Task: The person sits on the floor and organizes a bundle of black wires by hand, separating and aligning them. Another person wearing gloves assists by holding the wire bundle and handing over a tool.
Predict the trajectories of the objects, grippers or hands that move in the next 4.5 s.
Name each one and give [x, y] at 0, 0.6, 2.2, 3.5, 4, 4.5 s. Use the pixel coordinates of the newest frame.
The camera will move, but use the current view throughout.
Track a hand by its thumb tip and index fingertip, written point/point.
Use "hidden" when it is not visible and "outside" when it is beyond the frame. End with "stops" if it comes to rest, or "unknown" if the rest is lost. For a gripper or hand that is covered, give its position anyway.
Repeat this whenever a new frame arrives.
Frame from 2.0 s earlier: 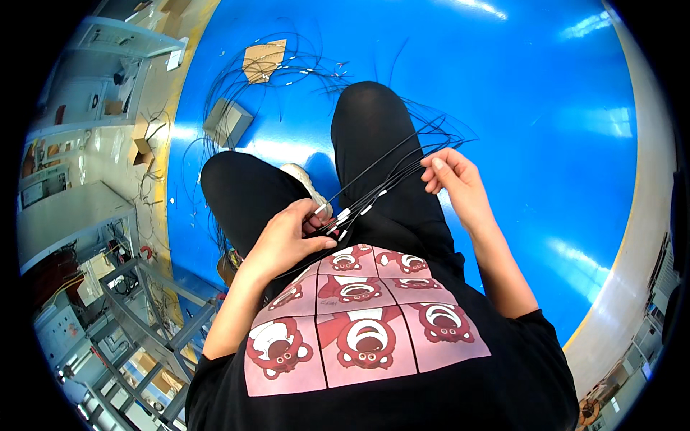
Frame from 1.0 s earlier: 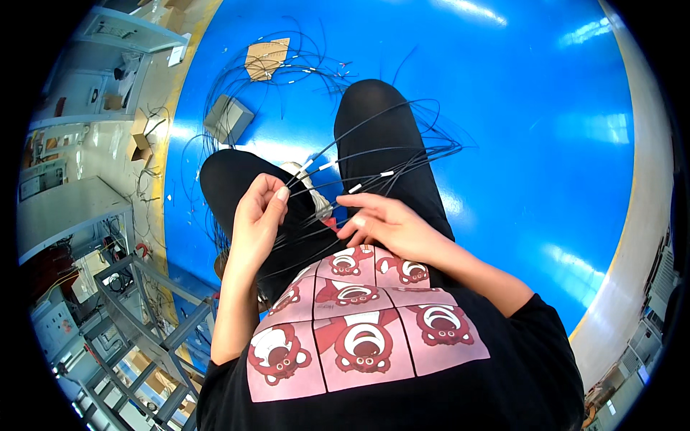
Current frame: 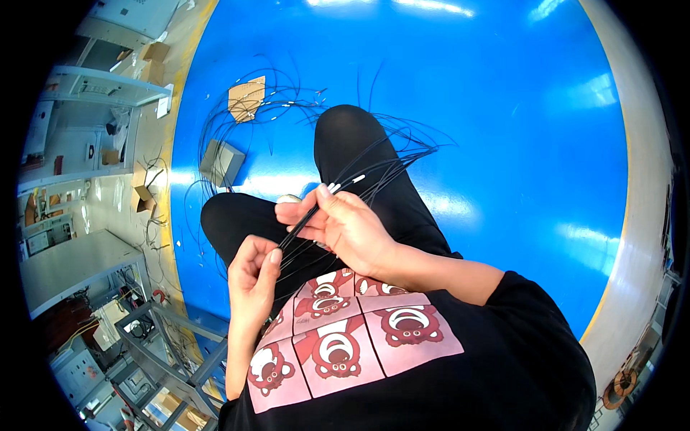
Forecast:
thin bunch of black wires with white labels: [329, 192] [336, 184] [242, 136] [331, 79] [281, 104] [281, 104]
left hand: [278, 251]/[277, 256] [313, 229]/[312, 225] [193, 174]/[211, 177] [166, 280]/[173, 283] [167, 249]/[169, 246] [196, 201]/[191, 193]
right hand: [326, 185]/[304, 208] [331, 187]/[316, 205] [432, 92]/[423, 98] [406, 24]/[392, 26] [302, 18]/[290, 31] [419, 82]/[409, 88]

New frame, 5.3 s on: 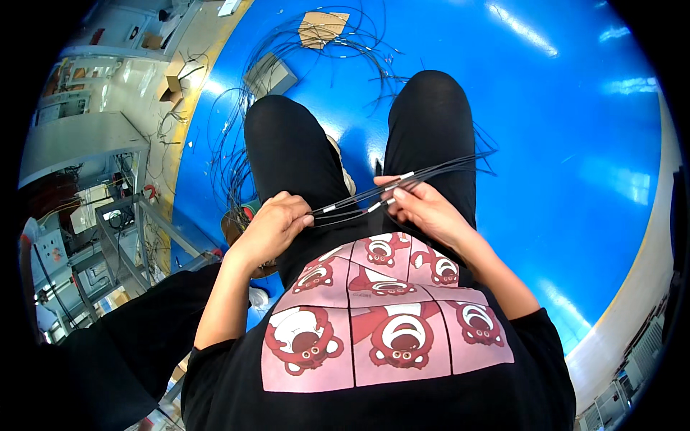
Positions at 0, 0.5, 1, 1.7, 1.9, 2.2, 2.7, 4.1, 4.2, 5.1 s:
bundle of black wires with white labels: [372, 196] [379, 159] [405, 151] [432, 152] [450, 159] [422, 149] [405, 115] [302, 65] [307, 60] [309, 47]
left hand: [309, 222]/[308, 216] [330, 178]/[323, 186] [330, 173]/[322, 185] [385, 176]/[382, 181] [363, 194]/[359, 199] [248, 206]/[246, 214] [185, 216]/[187, 226] [293, 96]/[279, 69] [296, 83]/[291, 70] [281, 55]/[281, 51]
right hand: [395, 191]/[380, 183] [350, 177]/[331, 164] [406, 139]/[376, 138] [458, 130]/[439, 127] [492, 136]/[483, 131] [498, 120]/[492, 116] [495, 88]/[484, 85] [335, 26]/[321, 30] [345, 22]/[332, 25] [312, 27]/[321, 4]

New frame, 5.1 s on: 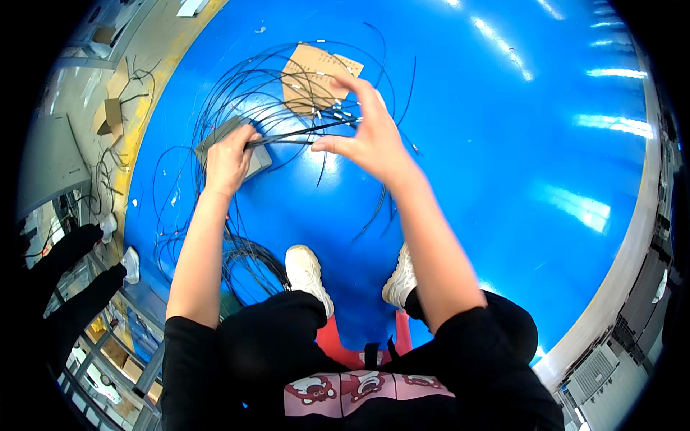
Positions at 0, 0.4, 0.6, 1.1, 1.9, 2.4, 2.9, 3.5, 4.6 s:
bundle of black wires with white labels: [296, 134] [303, 134] [284, 144] [252, 161] [246, 174] [227, 170] [267, 152] [261, 152] [268, 166]
thin bunch of black wires with white labels: [343, 113] [343, 113] [343, 113] [343, 113] [343, 113] [343, 113] [343, 113] [348, 117] [306, 139]
left hand: [252, 143]/[252, 137] [191, 142]/[180, 124] [268, 181]/[274, 181] [264, 166]/[275, 169] [265, 195]/[281, 205] [246, 189]/[260, 198] [292, 179]/[297, 190] [285, 180]/[290, 190] [308, 216]/[312, 215]
right hand: [316, 135]/[341, 82] [335, 170]/[339, 186] [307, 171]/[310, 194] [301, 224]/[297, 223] [283, 212]/[282, 221] [305, 136]/[310, 140] [300, 201]/[300, 200] [363, 128]/[366, 123] [313, 156]/[299, 156]

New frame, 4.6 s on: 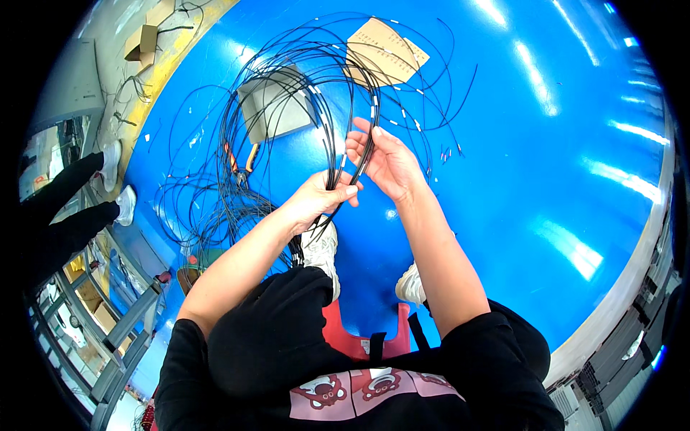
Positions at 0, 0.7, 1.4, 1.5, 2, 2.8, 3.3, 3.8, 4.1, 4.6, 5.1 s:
bundle of black wires with white labels: [326, 124] [321, 124] [335, 124] [337, 125] [341, 121] [334, 116] [347, 132] [341, 125] [331, 116] [357, 121] [345, 110]
left hand: [357, 186]/[359, 186] [339, 142]/[343, 147] [356, 146]/[355, 151] [355, 143]/[354, 148] [361, 139]/[358, 144] [350, 136]/[358, 138] [365, 163]/[362, 171] [357, 148]/[355, 159] [347, 137]/[347, 146] [354, 168]/[353, 185] [336, 157]/[341, 175]
right hand: [377, 126]/[358, 123] [358, 192]/[344, 193] [353, 203]/[341, 212] [354, 208]/[342, 217] [353, 199]/[344, 209] [371, 206]/[356, 207] [369, 196]/[353, 208] [366, 210]/[353, 221] [361, 211]/[350, 223] [347, 199]/[336, 210] [421, 177]/[430, 174]

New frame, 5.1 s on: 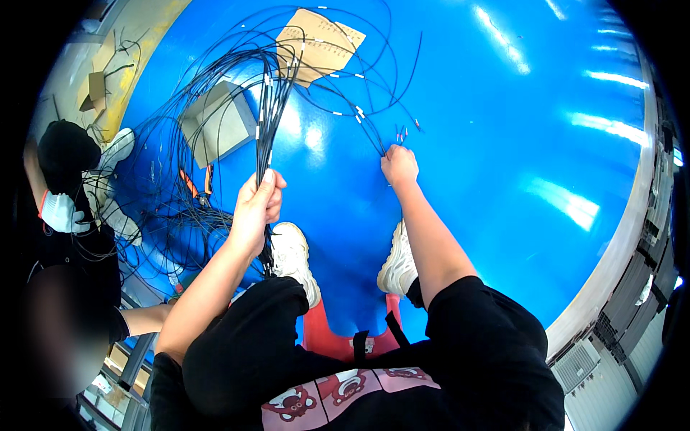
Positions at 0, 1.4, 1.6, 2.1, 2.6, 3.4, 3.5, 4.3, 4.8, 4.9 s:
bundle of black wires with white labels: [270, 119] [263, 161] [270, 157] [155, 110] hidden hidden hidden hidden [634, 373] [622, 363]
left hand: [270, 169]/[281, 186] [308, 178]/[321, 189] [313, 180]/[322, 189] [150, 162]/[173, 173] unknown
right hand: [382, 163]/[392, 158] [315, 157]/[316, 169] [320, 158]/[319, 172] [357, 146]/[351, 146] [372, 119]/[370, 118] unknown

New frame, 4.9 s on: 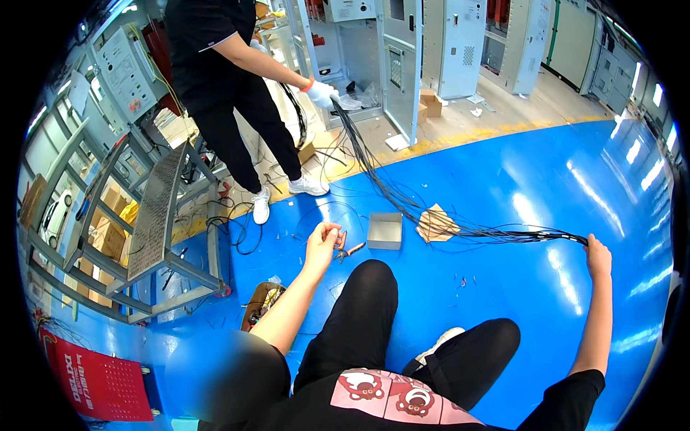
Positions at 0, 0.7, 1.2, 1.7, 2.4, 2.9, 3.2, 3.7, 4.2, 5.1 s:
bundle of black wires with white labels: [534, 234] [528, 216] [533, 210] [490, 209] [442, 208] [414, 211] [400, 218] [379, 228] stops
left hand: [336, 230]/[340, 228] [351, 256]/[354, 254] [372, 258]/[375, 255] [374, 260]/[377, 256] [382, 261]/[386, 258] [382, 262]/[385, 259] [383, 262]/[386, 258] [387, 263]/[390, 259] [382, 266]/[384, 262] [285, 356]/[285, 354]
right hand: [587, 248]/[591, 245] [570, 234]/[574, 240] [555, 237]/[556, 243] [513, 240]/[515, 245] [471, 229]/[475, 229] [443, 232]/[446, 228] [431, 243]/[434, 237] [440, 248]/[444, 238] [463, 262]/[460, 259] [359, 305]/[352, 300]

